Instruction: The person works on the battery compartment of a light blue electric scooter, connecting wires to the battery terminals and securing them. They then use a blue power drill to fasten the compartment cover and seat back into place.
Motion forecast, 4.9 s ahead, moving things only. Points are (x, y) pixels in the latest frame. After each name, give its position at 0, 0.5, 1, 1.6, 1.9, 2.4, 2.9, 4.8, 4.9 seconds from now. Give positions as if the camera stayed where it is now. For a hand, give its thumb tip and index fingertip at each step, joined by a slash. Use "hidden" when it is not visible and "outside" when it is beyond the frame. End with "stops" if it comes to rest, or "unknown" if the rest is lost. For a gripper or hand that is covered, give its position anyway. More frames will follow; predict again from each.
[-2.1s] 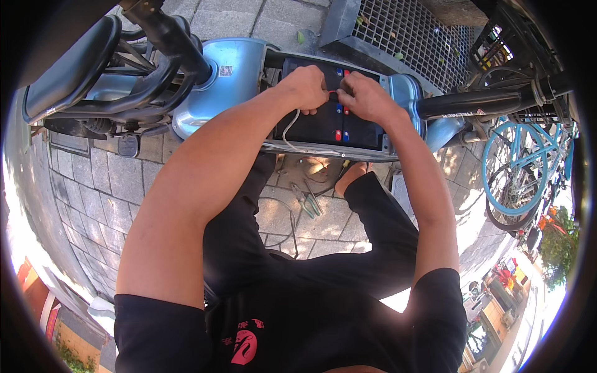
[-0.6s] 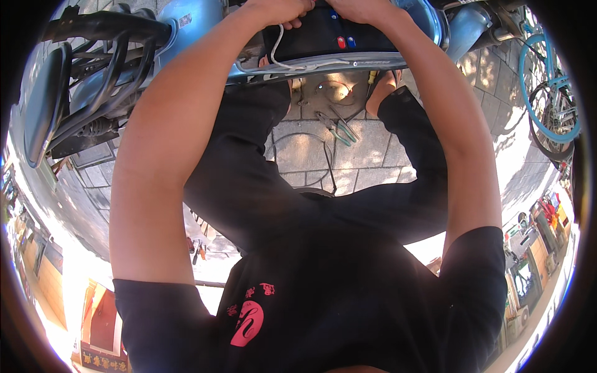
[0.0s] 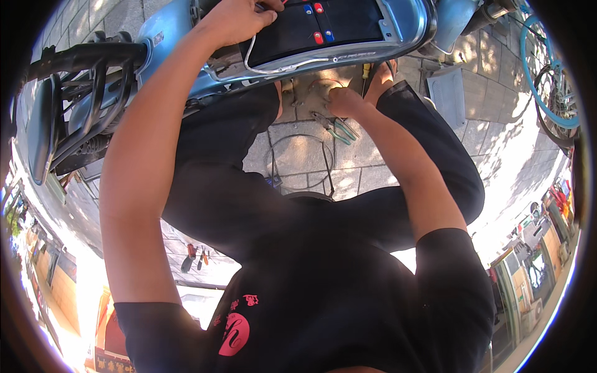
white battery lead wire: (261, 71) (261, 71) (295, 58) (284, 20) (294, 18) (297, 19) (301, 18) (291, 17) (292, 17)
left hand: (272, 16)/(276, 13) (258, 45)/(265, 34) (289, 65)/(284, 49) (281, 25)/(276, 20) (287, 26)/(286, 21) (289, 26)/(290, 21) (296, 25)/(292, 22) (291, 22)/(278, 9) (293, 22)/(280, 9)
right hand: (325, 107)/(330, 101) (308, 89)/(308, 80) (336, 107)/(333, 102) (344, 108)/(335, 100) (353, 58)/(342, 54) (321, 12)/(315, 10) (319, 13)/(317, 11) (333, 102)/(346, 100) (335, 102)/(344, 97)

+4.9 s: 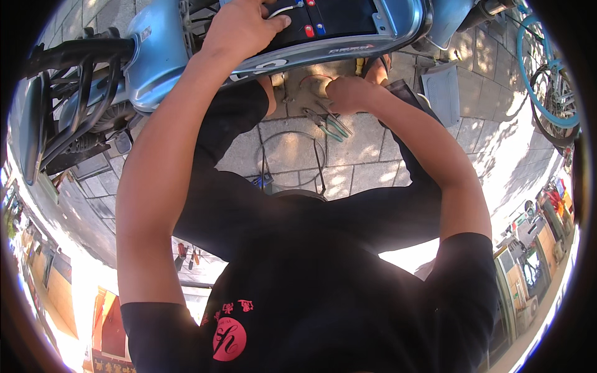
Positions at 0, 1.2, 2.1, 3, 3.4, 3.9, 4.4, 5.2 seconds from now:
white battery lead wire: (281, 11) hidden (258, 41) stops
brown jumper wire: hidden hidden (364, 127) (352, 96) (343, 44) outside outside (333, 12)
left hand: (282, 16)/(269, 4) outside outside (335, 104)/(315, 102) (322, 49)/(320, 61) (337, 20)/(341, 23) (346, 16)/(346, 18) (349, 12)/(355, 16)
right hand: (325, 98)/(334, 93) (336, 94)/(338, 90) (386, 119)/(388, 116) (410, 96)/(409, 88) (388, 16)/(389, 13) outside outside outside

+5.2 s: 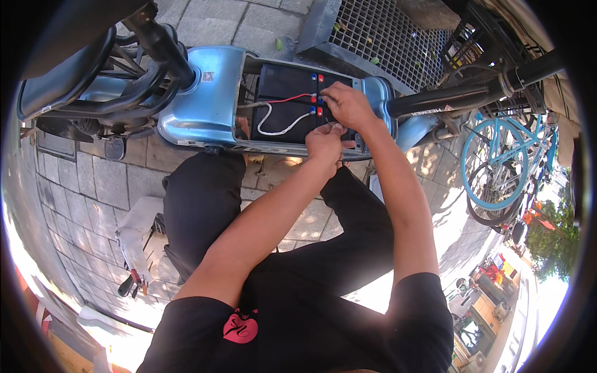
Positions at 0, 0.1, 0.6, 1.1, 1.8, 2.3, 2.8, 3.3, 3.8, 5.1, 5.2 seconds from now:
brown jumper wire: (326, 117) (327, 116) (327, 116) (328, 116) (329, 118) (330, 119) (330, 119) (328, 120) (339, 103) stops
left hand: (342, 125)/(344, 128) (342, 124)/(344, 127) (342, 123)/(344, 126) (341, 124)/(344, 128) (342, 127)/(344, 130) (342, 126)/(345, 130) (341, 125)/(344, 129) (340, 126)/(343, 128) (328, 118)/(330, 123) (328, 124)/(326, 124) (331, 125)/(329, 124)
right hand: (327, 98)/(325, 93) (327, 98)/(325, 93) (327, 98)/(325, 93) (328, 99)/(326, 94) (324, 98)/(327, 95) (324, 98)/(328, 95) (323, 98)/(327, 94) (326, 98)/(327, 95) (338, 93)/(343, 109) (275, 177)/(270, 170) (293, 196)/(288, 191)

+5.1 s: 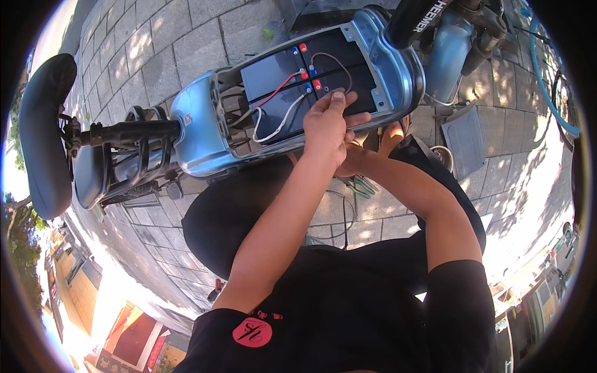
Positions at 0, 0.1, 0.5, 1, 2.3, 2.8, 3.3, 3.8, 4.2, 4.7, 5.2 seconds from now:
brown jumper wire: (340, 63) (341, 62) (328, 59) (329, 58) (317, 52) (326, 56) (314, 56) (319, 57) (326, 67) (336, 83) (336, 83)
left hand: (340, 93)/(342, 92) (344, 92)/(347, 90) (348, 86)/(359, 87) (349, 85)/(356, 83) (373, 150)/(370, 144) (351, 201)/(350, 188) (347, 199)/(347, 196) (349, 209)/(352, 204) (262, 116)/(263, 98) (252, 110)/(242, 93) (239, 113)/(226, 86)
right hand: (330, 162)/(325, 156) (350, 180)/(344, 175) (344, 90)/(340, 82) (347, 83)/(343, 76) (322, 85)/(321, 80) (314, 84)/(314, 71) (323, 82)/(329, 75) (331, 81)/(329, 74) (320, 78)/(328, 68) (354, 157)/(359, 151) (358, 144)/(365, 133)

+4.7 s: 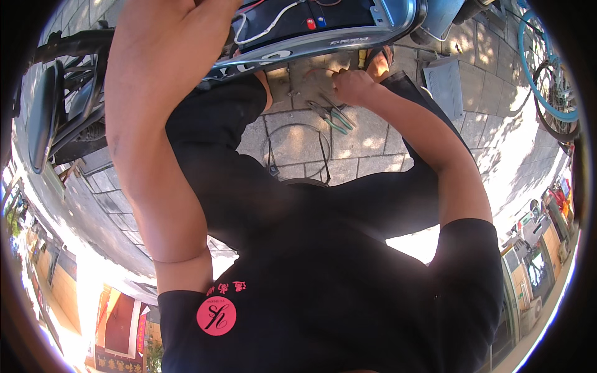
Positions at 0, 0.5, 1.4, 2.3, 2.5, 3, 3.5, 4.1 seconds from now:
short red jumper wire: (322, 70) (323, 67) (324, 62) (226, 15) (224, 31) outside outside outside
left hand: outside outside (309, 63)/(304, 56) outside outside outside outside outside
right hand: (336, 88)/(341, 83) (336, 82)/(343, 73) (346, 68)/(335, 59) (303, 100)/(301, 94) (310, 103)/(308, 99) (341, 68)/(332, 59) outside outside

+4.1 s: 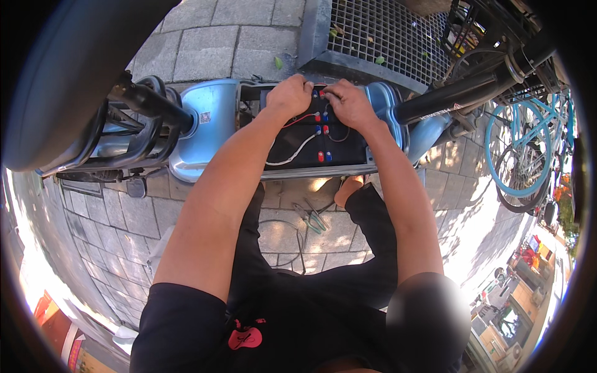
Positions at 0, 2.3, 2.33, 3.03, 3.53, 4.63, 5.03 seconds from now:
left hand: (310, 84)/(302, 86) (311, 92)/(316, 88) (311, 92)/(316, 89) (311, 93)/(320, 87) (313, 97)/(318, 93) (310, 88)/(310, 86) (307, 89)/(309, 87)

